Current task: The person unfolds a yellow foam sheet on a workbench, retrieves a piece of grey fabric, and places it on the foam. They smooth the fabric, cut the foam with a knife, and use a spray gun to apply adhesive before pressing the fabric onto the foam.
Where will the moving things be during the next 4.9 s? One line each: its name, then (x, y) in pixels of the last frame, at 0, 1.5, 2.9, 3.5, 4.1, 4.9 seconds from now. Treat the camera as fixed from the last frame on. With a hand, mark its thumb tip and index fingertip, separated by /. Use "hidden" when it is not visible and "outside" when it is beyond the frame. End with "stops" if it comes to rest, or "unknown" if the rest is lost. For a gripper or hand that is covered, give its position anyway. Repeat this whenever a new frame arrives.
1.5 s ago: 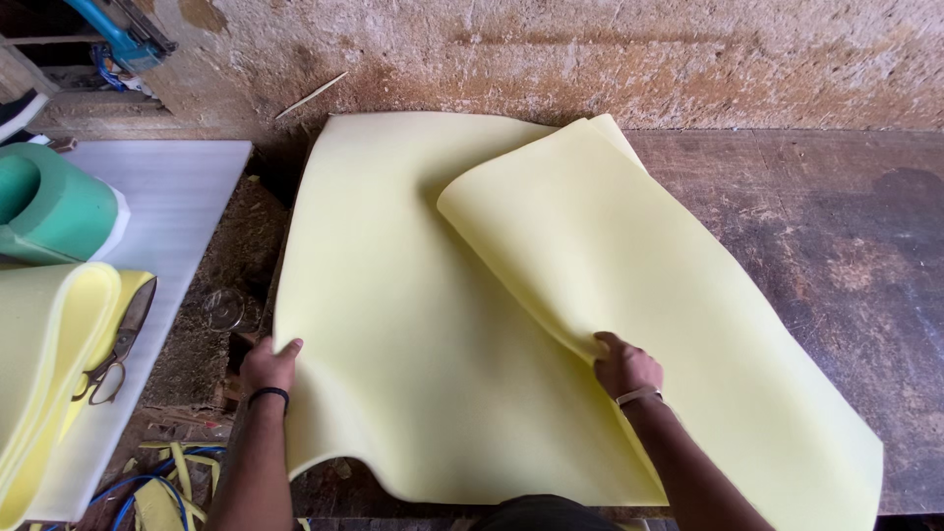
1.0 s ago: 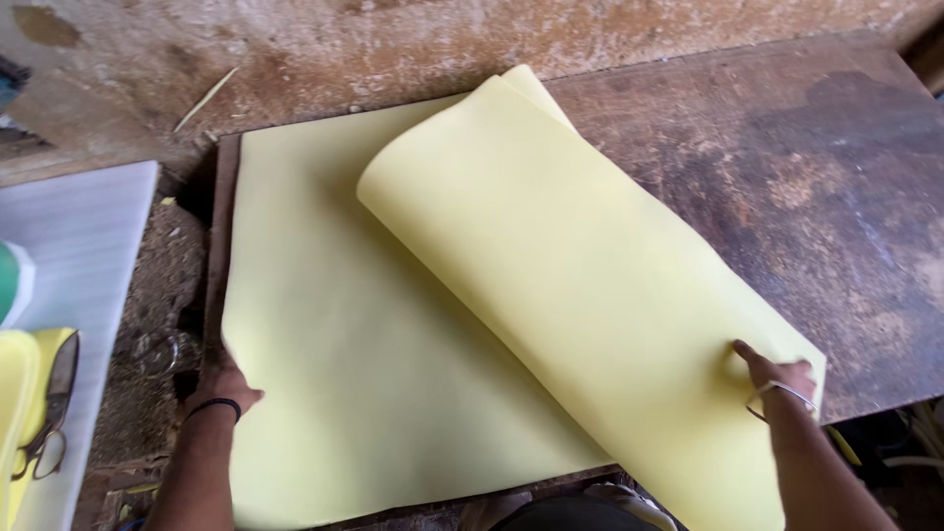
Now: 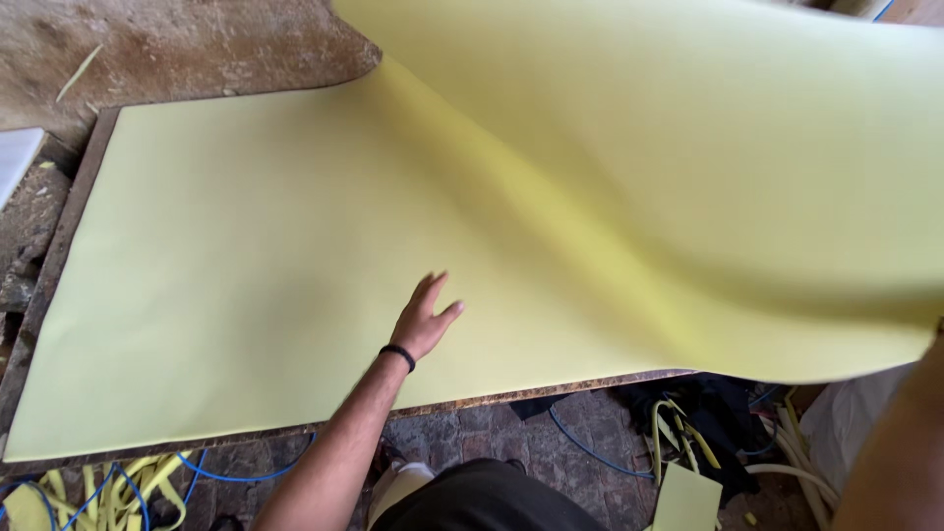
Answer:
large yellow foam sheet: (501, 214) (489, 222) (407, 240) (291, 229) stops
left hand: (462, 305)/(442, 273) (287, 392)/(292, 400) (156, 387)/(161, 362) (50, 433)/(43, 426) outside outside
right hand: (916, 274)/outside (627, 361)/(633, 364) (135, 451)/(183, 384) (44, 409)/(78, 426) (33, 372)/(51, 374) (68, 374)/(82, 377)

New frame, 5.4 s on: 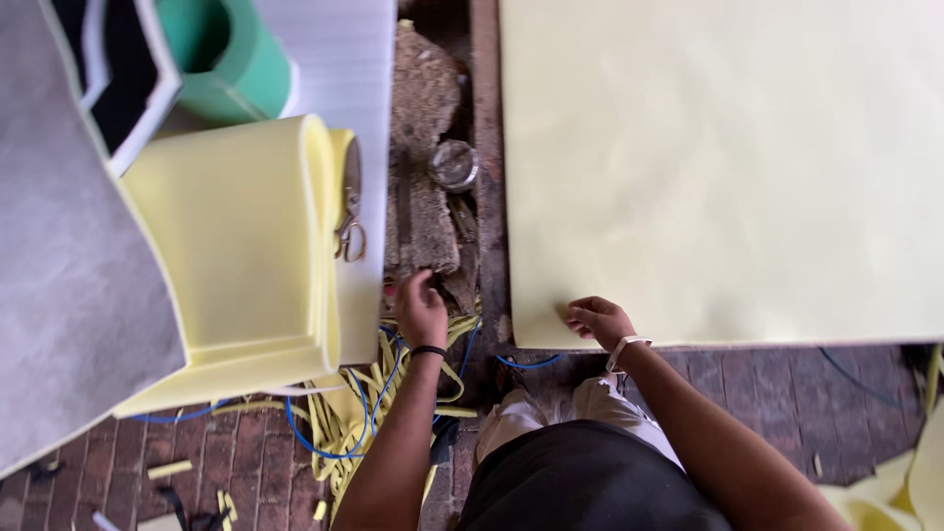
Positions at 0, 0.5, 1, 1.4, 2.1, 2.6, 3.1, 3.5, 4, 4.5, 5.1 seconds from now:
left hand: (431, 290)/(428, 272) (541, 292)/(518, 303) (551, 303)/(539, 272) (786, 425)/(808, 403) outside outside outside outside outside outside outside
right hand: (574, 308)/(570, 308) (678, 368)/(671, 367) (820, 494)/(809, 486) outside outside outside outside outside outside outside outside

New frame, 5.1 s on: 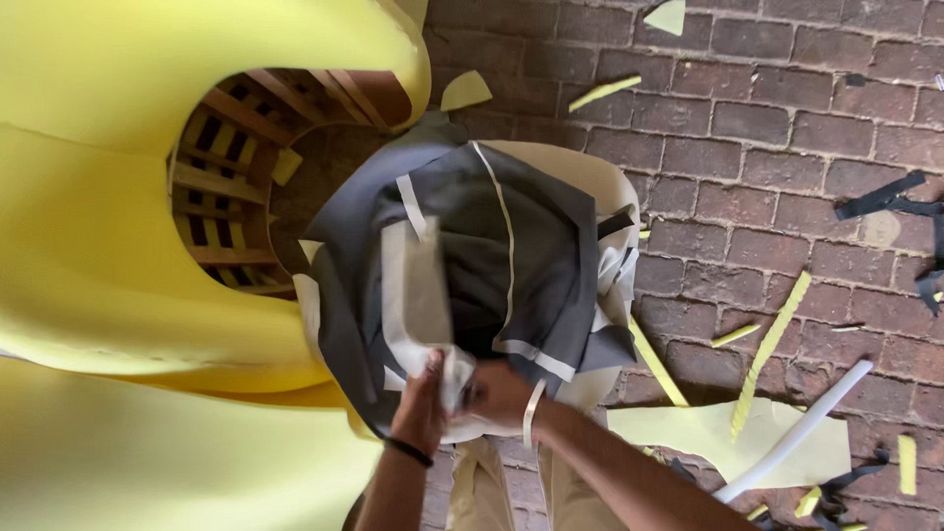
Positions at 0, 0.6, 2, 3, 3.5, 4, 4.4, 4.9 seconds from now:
light grey square fabric piece: (417, 302) (391, 264) (347, 261) hidden hidden hidden hidden hidden
bundle of dark and light grey fabric pieces: (494, 265) (458, 256) (452, 284) (223, 440) outside outside outside outside
left hand: (438, 359)/(453, 359) (428, 343)/(409, 322) (394, 366)/(377, 346) outside outside outside outside outside
right hand: (464, 363)/(462, 349) (454, 373)/(463, 351) (531, 301)/(579, 255) (290, 447)/(293, 449) outside outside outside outside

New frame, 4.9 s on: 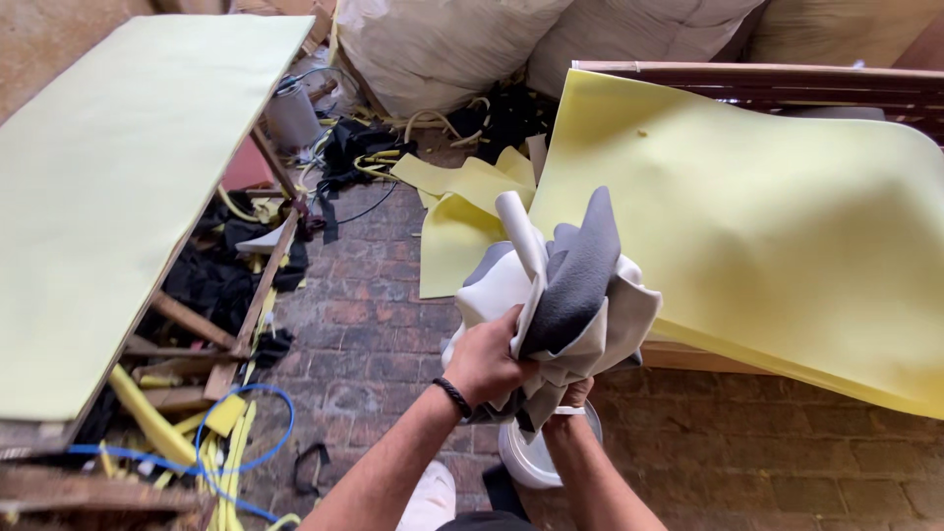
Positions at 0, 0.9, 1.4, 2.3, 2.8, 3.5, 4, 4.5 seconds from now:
light grey square fabric piece: (501, 283) (436, 124) (428, 120) (315, 207) (174, 277) outside outside outside
bundle of dark and light grey fabric pieces: (575, 310) (499, 158) (507, 161) (485, 237) (485, 237) hidden hidden hidden
left hand: (535, 362)/(536, 308) (463, 164)/(459, 141) (409, 127)/(421, 138) (263, 186)/(280, 190) (71, 267)/(77, 263) outside outside outside
right hand: (577, 343)/(553, 315) (499, 177)/(484, 168) (509, 164)/(492, 163) (355, 228)/(354, 233) (217, 235)/(203, 228) outside outside outside

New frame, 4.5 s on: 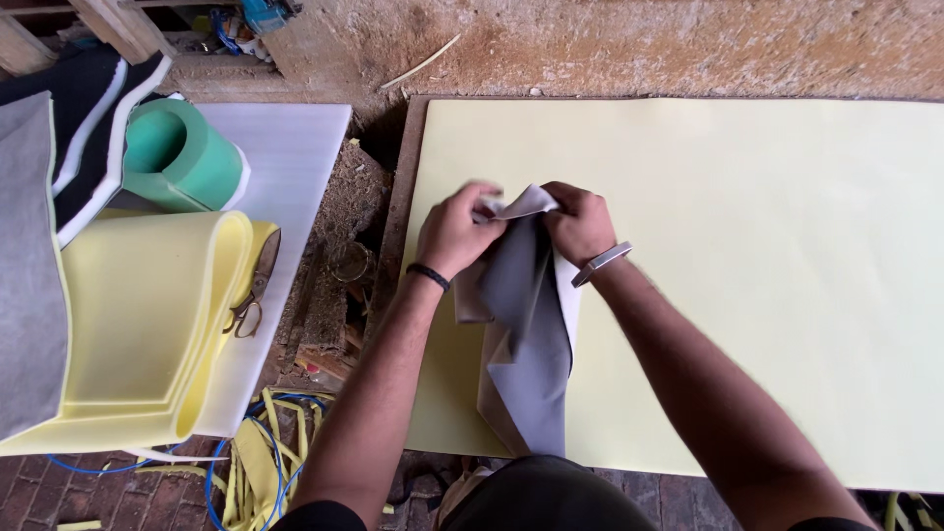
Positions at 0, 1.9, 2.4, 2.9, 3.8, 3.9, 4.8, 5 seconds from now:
light grey square fabric piece: (524, 310) (598, 184) (562, 283) (556, 281) (570, 285) (576, 287) (561, 288) (560, 278)
left hand: (500, 218)/(498, 203) (386, 261)/(391, 249) (388, 412)/(396, 404) (410, 354)/(394, 360) (381, 332)/(379, 337) (383, 338)/(377, 345) (383, 346)/(373, 354) (380, 353)/(367, 356)
right hand: (549, 219)/(538, 193) outside (754, 418)/(747, 404) (723, 375)/(732, 383) (757, 409)/(754, 406) (751, 413)/(751, 414) (714, 421)/(725, 439) (709, 417)/(734, 424)

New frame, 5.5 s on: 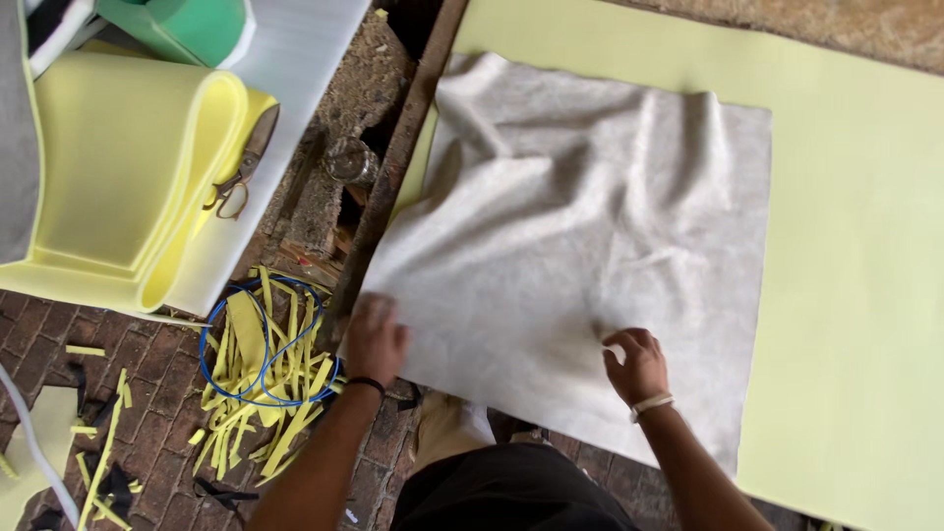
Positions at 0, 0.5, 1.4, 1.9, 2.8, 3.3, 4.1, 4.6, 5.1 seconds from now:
light grey square fabric piece: (583, 251) (575, 233) (542, 194) (570, 210) (572, 198) (557, 249) (563, 227) (588, 224) (597, 217)
left hand: (403, 325)/(389, 301) (433, 263)/(419, 226) (428, 256)/(410, 218) (487, 142)/(485, 109) (490, 83)/(487, 54) (533, 189)/(531, 151) (621, 275)/(623, 235) (657, 449)/(686, 408) (557, 290)/(559, 250)
right hand: (605, 352)/(604, 345) (482, 124)/(484, 102) (471, 48)/(476, 40) (507, 61)/(521, 53) (443, 208)/(439, 172) (663, 267)/(715, 266) (702, 412)/(732, 428) (699, 408)/(714, 424) (704, 408)/(730, 420)

